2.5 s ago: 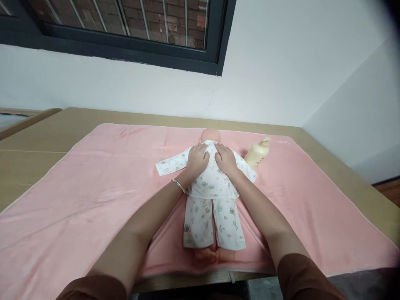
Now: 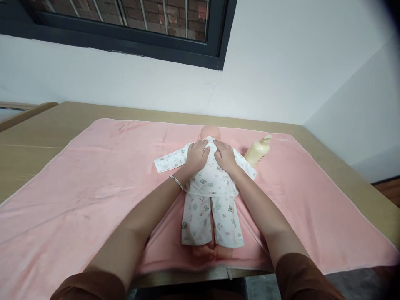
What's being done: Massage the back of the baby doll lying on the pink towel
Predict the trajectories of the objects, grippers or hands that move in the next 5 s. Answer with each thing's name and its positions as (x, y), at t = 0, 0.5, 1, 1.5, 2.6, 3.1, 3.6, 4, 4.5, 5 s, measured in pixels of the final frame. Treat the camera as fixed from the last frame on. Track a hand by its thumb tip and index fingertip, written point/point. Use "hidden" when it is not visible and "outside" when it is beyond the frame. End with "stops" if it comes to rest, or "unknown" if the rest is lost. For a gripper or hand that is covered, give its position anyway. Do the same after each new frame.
left hand: (208, 147)/(209, 142) (208, 148)/(211, 143) (207, 148)/(209, 146) (207, 147)/(206, 140) (205, 145)/(204, 139) (204, 147)/(205, 141) (233, 175)/(232, 159) (247, 134)/(259, 139) (242, 133)/(251, 137) (234, 147)/(247, 151)
right hand: (217, 151)/(212, 142) (217, 152)/(211, 143) (218, 151)/(214, 146) (219, 147)/(218, 135) (210, 151)/(209, 142) (213, 150)/(214, 137) (272, 142)/(270, 130) (272, 148)/(261, 135) (268, 143)/(259, 136) (263, 143)/(257, 138)

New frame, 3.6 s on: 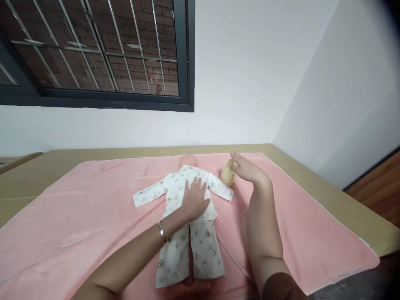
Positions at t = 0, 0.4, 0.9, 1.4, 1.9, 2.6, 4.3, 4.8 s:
left hand: (209, 198)/(207, 183) (215, 160)/(226, 162) (211, 159)/(221, 161) (200, 173)/(213, 174) (170, 170)/(184, 167) (173, 170)/(187, 166) (180, 173)/(195, 162) (123, 157)/(150, 149)
right hand: (232, 164)/(231, 154) (236, 168)/(227, 159) (233, 165)/(227, 159) (230, 165)/(227, 161) (230, 166)/(229, 161) (189, 179)/(187, 164) (154, 211)/(156, 166) (122, 239)/(123, 191)

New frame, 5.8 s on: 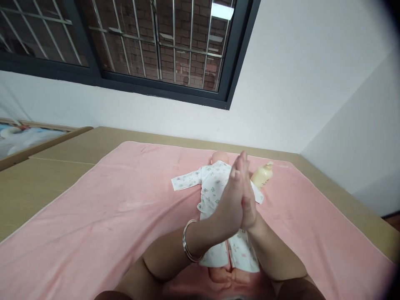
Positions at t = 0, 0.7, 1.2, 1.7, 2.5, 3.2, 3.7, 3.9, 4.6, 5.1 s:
left hand: (238, 170)/(244, 153) (211, 158)/(219, 144) (282, 206)/(278, 170) (246, 175)/(255, 152) (216, 157)/(220, 159) (214, 164)/(218, 165) (212, 164)/(217, 165) (213, 164)/(218, 165) (217, 165)/(219, 165) (219, 169)/(219, 165)
right hand: (244, 199)/(243, 160) (226, 226)/(224, 173) unknown

